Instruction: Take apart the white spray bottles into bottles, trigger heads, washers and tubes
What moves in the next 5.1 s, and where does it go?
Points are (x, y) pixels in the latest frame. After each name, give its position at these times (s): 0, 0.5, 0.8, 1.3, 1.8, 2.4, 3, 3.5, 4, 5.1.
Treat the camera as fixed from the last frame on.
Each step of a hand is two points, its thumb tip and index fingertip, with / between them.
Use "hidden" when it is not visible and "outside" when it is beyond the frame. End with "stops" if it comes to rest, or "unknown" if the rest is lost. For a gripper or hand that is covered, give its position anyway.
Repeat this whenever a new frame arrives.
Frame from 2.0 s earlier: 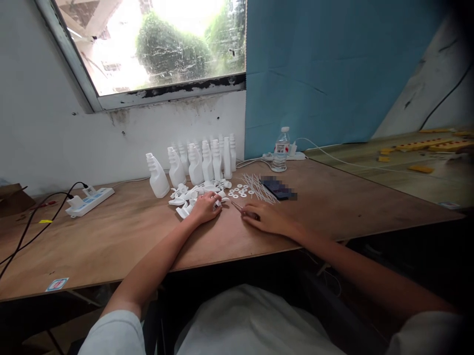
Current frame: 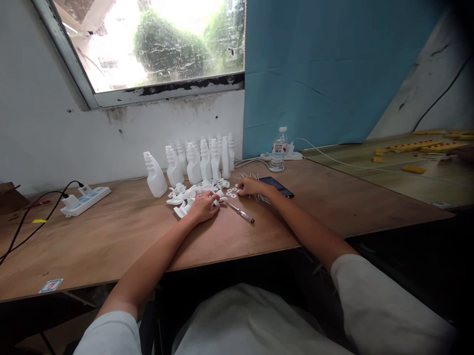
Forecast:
right hand: (236, 190)/(236, 187) (234, 188)/(234, 185) (233, 187)/(232, 185) (232, 190)/(232, 188) (230, 191)/(229, 188) (227, 193)/(225, 190) (227, 195)/(225, 192) (225, 196)/(224, 194) (224, 197)/(225, 196) (231, 196)/(232, 195)

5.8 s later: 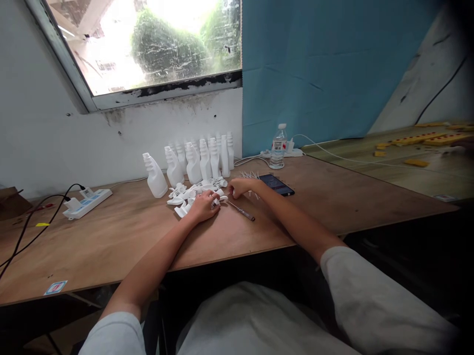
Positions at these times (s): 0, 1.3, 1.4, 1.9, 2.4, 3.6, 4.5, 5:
white trigger head: hidden hidden hidden hidden hidden (182, 189) (187, 183) (220, 203)
left hand: (219, 205)/(220, 200) (219, 205)/(221, 200) (219, 205)/(221, 200) (219, 206)/(220, 200) (219, 206)/(220, 200) (184, 188)/(185, 183) (194, 187)/(191, 180) (223, 209)/(221, 198)
right hand: (230, 197)/(231, 195) (246, 190)/(247, 188) (246, 190)/(247, 188) (241, 190)/(241, 188) (237, 189)/(237, 188) unknown

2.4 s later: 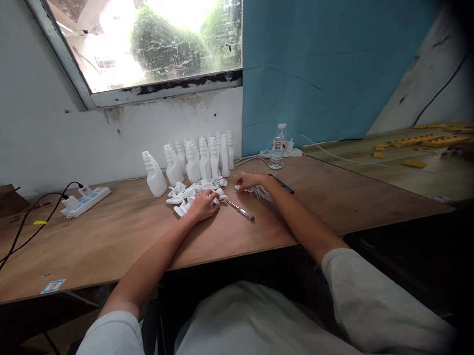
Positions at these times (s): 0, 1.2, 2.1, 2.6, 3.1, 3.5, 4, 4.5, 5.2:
white trigger head: hidden (181, 188) (187, 182) (219, 202) stops
small white washer: hidden hidden (238, 181) (234, 177) (223, 194) (220, 194) hidden hidden hidden
left hand: (219, 205)/(220, 199) (184, 187)/(185, 182) (193, 186)/(190, 179) (222, 208)/(221, 198) (221, 208)/(219, 198) (221, 208)/(217, 198) (221, 207)/(219, 204) (222, 206)/(219, 204) (221, 206)/(215, 197)

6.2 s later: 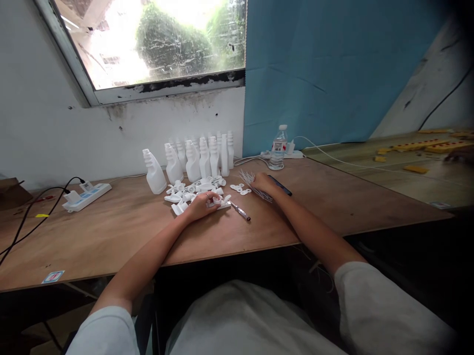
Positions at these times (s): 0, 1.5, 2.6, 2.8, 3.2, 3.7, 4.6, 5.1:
white trigger head: (218, 200) (218, 200) (219, 200) (218, 201) (216, 200) (216, 199) (217, 216) (218, 219)
thin white dip tube: hidden (248, 167) (221, 167) (222, 168) (217, 170) (205, 179) (190, 178) (191, 190)
left hand: (219, 206)/(219, 199) (220, 206)/(221, 196) (219, 206)/(219, 198) (220, 205)/(218, 200) (209, 198)/(211, 191) (157, 185)/(144, 180) (152, 186)/(148, 179) (151, 185)/(149, 179)
right hand: (249, 182)/(252, 180) (223, 181)/(219, 182) (215, 193)/(218, 198) (215, 194)/(218, 199) (214, 194)/(216, 198) (215, 207)/(213, 197) (218, 222)/(211, 213) (221, 224)/(211, 216)

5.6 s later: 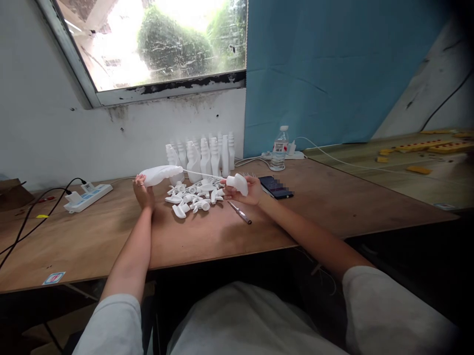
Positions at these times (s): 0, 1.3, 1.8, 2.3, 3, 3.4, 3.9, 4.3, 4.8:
white spray bottle body: (159, 175) (194, 175) (201, 179) (202, 181) (208, 179) (224, 181) (224, 195) stops
white trigger head: (238, 183) (239, 175) (244, 177) (244, 173) (249, 164) (255, 137) (224, 151) (218, 148) (216, 148)
left hand: (150, 183)/(148, 178) (183, 181)/(183, 174) (192, 186)/(191, 178) (193, 188)/(191, 179) (198, 190)/(195, 180) (218, 195)/(211, 183) (216, 181)/(207, 163) (229, 147)/(224, 142) (219, 146)/(218, 142)
right hand: (240, 178)/(222, 184) (238, 174)/(230, 174) (236, 176)/(233, 178) (235, 177)/(235, 176) (239, 171)/(240, 170) (246, 144)/(242, 147) (219, 160)/(228, 163) (214, 160)/(226, 164) (217, 162)/(224, 161)

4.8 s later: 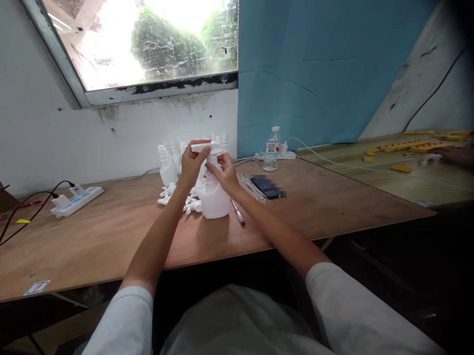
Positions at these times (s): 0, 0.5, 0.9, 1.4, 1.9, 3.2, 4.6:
white spray bottle body: (215, 195) (215, 195) (214, 195) (214, 196) (213, 197) (217, 198) (224, 192)
white trigger head: (207, 149) (206, 148) (207, 149) (207, 150) (207, 150) (212, 150) (219, 148)
right hand: (209, 163)/(216, 162) (210, 160)/(213, 159) (210, 160)/(212, 158) (206, 162)/(211, 157) (207, 162)/(208, 161) (201, 165)/(212, 167) (218, 154)/(212, 155)

